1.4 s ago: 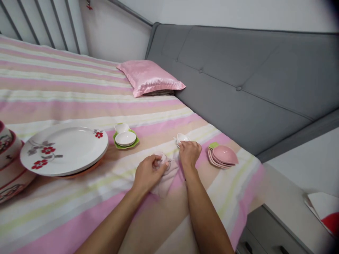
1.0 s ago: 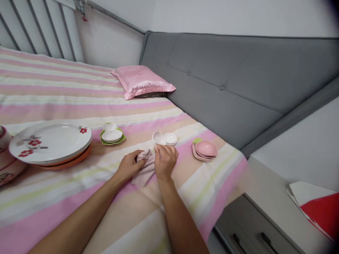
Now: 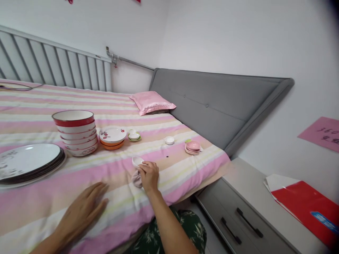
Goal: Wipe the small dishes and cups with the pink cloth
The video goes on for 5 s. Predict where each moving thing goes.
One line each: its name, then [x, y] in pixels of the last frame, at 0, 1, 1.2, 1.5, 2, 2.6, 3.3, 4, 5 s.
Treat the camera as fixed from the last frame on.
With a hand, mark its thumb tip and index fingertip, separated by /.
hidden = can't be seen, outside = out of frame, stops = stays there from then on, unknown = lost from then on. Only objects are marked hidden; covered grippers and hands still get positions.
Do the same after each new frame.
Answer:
small white dish: [138, 162] [134, 170] [134, 169] [134, 169] [135, 169] [135, 168] [136, 168] [137, 161] [140, 155]
pink cloth: [137, 179] [131, 184] [131, 184] [131, 183] [131, 184] [132, 184] [132, 182] [137, 175] [151, 162]
left hand: [108, 201]/[110, 186] [102, 208]/[101, 192] [102, 207]/[101, 192] [102, 207]/[101, 192] [103, 206]/[102, 193] [103, 206]/[102, 192] [102, 207]/[102, 192] [117, 170]/[118, 168] [137, 147]/[143, 148]
right hand: [139, 170]/[138, 167] [135, 177]/[134, 174] [135, 176]/[134, 174] [135, 176]/[134, 173] [136, 176]/[135, 173] [136, 176]/[135, 173] [136, 175]/[135, 173] [140, 164]/[138, 162] [153, 154]/[153, 152]

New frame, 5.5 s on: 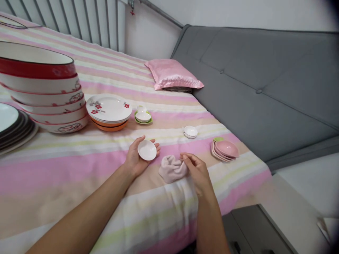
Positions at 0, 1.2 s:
small white dish: [147, 150] [153, 154]
pink cloth: [173, 169] [171, 160]
left hand: [145, 136]/[153, 140] [152, 141]/[159, 145]
right hand: [184, 155]/[181, 154] [169, 158]/[175, 147]

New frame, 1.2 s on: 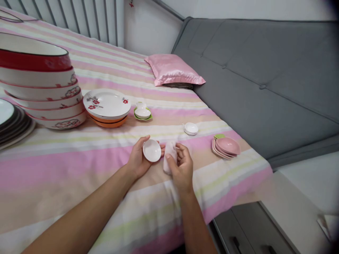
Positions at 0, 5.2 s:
right hand: [168, 154]/[174, 144] [155, 164]/[150, 153]

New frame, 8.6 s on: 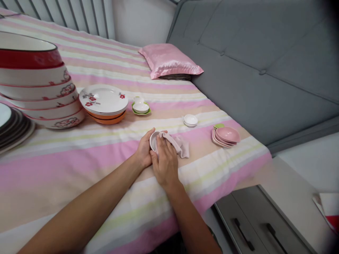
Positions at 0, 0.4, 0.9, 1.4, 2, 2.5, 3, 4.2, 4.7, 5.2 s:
small white dish: [155, 141] [154, 139] [169, 134] [166, 138] [163, 142] [166, 141] hidden [167, 137] [164, 143] [163, 143]
left hand: [156, 129]/[167, 131] [152, 126]/[161, 130] [170, 138]/[167, 132] [172, 142]/[167, 137] [165, 149]/[165, 149] [169, 147]/[170, 147] [167, 151]/[166, 152] [172, 145]/[170, 140] [170, 152]/[170, 147] [172, 150]/[173, 147]
right hand: [154, 151]/[158, 135] [156, 152]/[154, 141] [177, 142]/[178, 137] [187, 143]/[187, 135] [162, 147]/[163, 134] [174, 143]/[177, 131] [161, 150]/[159, 136] [175, 144]/[181, 132] [168, 148]/[169, 134] [167, 149]/[163, 136]

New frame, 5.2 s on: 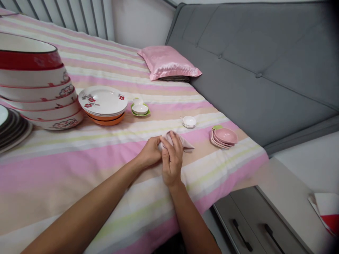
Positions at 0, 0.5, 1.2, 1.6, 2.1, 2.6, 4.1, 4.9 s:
small white dish: [163, 145] [167, 141] [167, 145] [167, 147] [165, 140] [163, 136] [166, 141] [166, 144]
left hand: [171, 152]/[173, 148] [174, 150]/[172, 143] [168, 155]/[171, 157] [171, 153]/[173, 150] [172, 149]/[169, 140] [170, 141]/[166, 132] [166, 145]/[165, 139] [167, 150]/[167, 151]
right hand: [166, 150]/[162, 137] [179, 146]/[178, 134] [163, 151]/[164, 136] [175, 146]/[174, 134] [177, 145]/[178, 133] [172, 146]/[177, 134] [175, 147]/[179, 134] [169, 149]/[169, 135]

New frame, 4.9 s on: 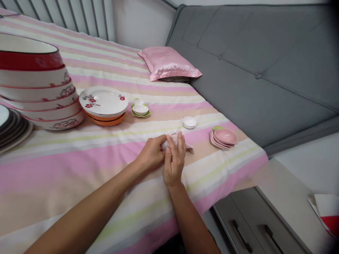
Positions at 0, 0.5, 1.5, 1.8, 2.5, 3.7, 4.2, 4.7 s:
small white dish: [166, 145] [170, 142] [165, 146] [167, 146] [171, 140] [171, 139] [171, 141] [168, 144]
pink cloth: [181, 143] [179, 143] [183, 145] [184, 145] [176, 154] [176, 154] [177, 154] [178, 152]
left hand: [168, 151]/[167, 151] [173, 150]/[169, 150] [166, 151]/[167, 151] [169, 151]/[167, 152] [177, 149]/[170, 144] [174, 145]/[169, 145] [171, 148]/[170, 134] [167, 148]/[171, 136]
right hand: [170, 150]/[169, 135] [180, 147]/[182, 134] [167, 150]/[165, 136] [172, 148]/[171, 135] [182, 146]/[184, 134] [181, 146]/[185, 135] [179, 147]/[183, 136] [177, 147]/[179, 135]

